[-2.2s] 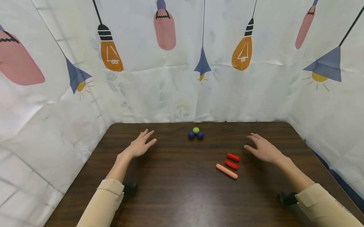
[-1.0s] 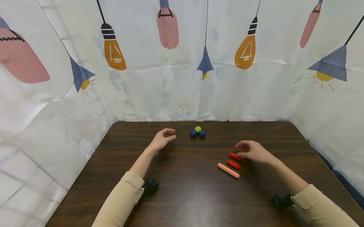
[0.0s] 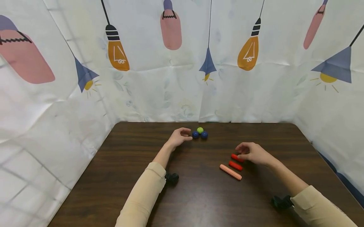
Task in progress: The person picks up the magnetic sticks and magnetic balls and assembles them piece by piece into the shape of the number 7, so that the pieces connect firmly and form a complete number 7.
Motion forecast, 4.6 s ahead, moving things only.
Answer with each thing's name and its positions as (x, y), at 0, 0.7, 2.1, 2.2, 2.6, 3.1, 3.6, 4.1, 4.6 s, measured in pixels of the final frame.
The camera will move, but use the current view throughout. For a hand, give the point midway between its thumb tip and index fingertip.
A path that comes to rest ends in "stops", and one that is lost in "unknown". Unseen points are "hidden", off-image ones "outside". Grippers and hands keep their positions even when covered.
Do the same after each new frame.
blue magnetic ball: (196, 135) (196, 135) (195, 136) (194, 136) (193, 137) (192, 139) (192, 140) (193, 141) (193, 144)
short red magnetic stick: (237, 158) (237, 157) (237, 158) (237, 158) (237, 158) (235, 154) (229, 149) (223, 148) (217, 147)
left hand: (186, 135) (190, 133) (191, 135) (190, 136) (189, 137) (189, 139) (189, 140) (188, 141) (189, 144)
right hand: (232, 155) (232, 155) (233, 159) (233, 159) (233, 160) (231, 155) (225, 151) (218, 150) (212, 148)

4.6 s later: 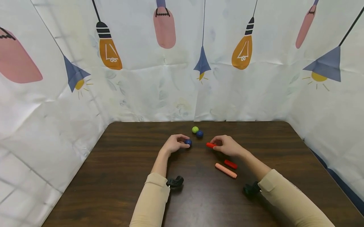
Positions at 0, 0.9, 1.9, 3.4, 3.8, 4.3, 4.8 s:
short red magnetic stick: (212, 146) (204, 145) (201, 147) stops
right hand: (207, 147) (199, 147) (195, 148) (197, 146) (198, 142) (199, 137) (197, 134)

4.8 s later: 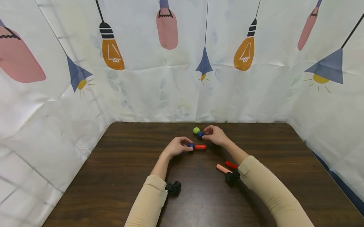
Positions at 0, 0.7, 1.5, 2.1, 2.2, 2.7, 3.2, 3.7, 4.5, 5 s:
blue magnetic ball: (201, 135) (201, 135) (202, 135) (205, 136) (205, 137) (207, 139) (209, 140) (210, 140) stops
right hand: (199, 135) (196, 134) (196, 136) (199, 137) (199, 137) (201, 140) (203, 141) (204, 142) stops

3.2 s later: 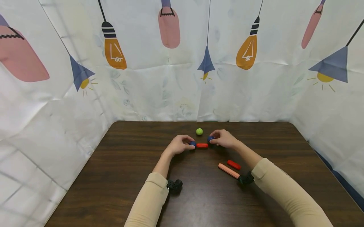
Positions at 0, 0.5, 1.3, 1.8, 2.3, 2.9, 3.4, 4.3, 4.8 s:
right hand: (205, 140) (206, 141) (206, 142) (206, 143) (206, 143) (209, 141) (213, 145) (225, 156) (228, 160)

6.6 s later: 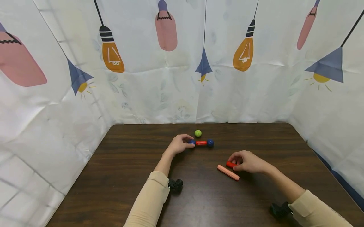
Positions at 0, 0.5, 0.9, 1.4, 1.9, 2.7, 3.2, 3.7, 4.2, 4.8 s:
short red magnetic stick: (232, 166) (231, 163) (229, 161) (225, 159) (219, 158) (210, 159) (206, 161) (203, 162) (200, 163) (198, 166)
right hand: (226, 168) (225, 164) (223, 162) (219, 160) (213, 160) (205, 161) (201, 163) (196, 164) (193, 164) (192, 168)

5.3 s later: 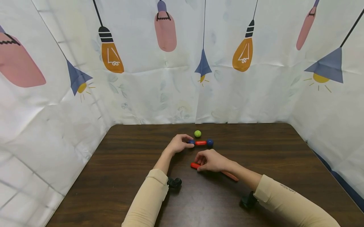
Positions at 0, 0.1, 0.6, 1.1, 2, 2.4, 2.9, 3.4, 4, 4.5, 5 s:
long peach magnetic stick: (229, 175) (229, 175) (229, 175) (229, 175) (229, 175) (229, 175) (228, 173) (228, 172) (227, 171) (226, 169) (224, 168)
right hand: (191, 168) (192, 167) (201, 165) (209, 164) (217, 166) (218, 169) (219, 172) (219, 174) (218, 173) (217, 168) (215, 167)

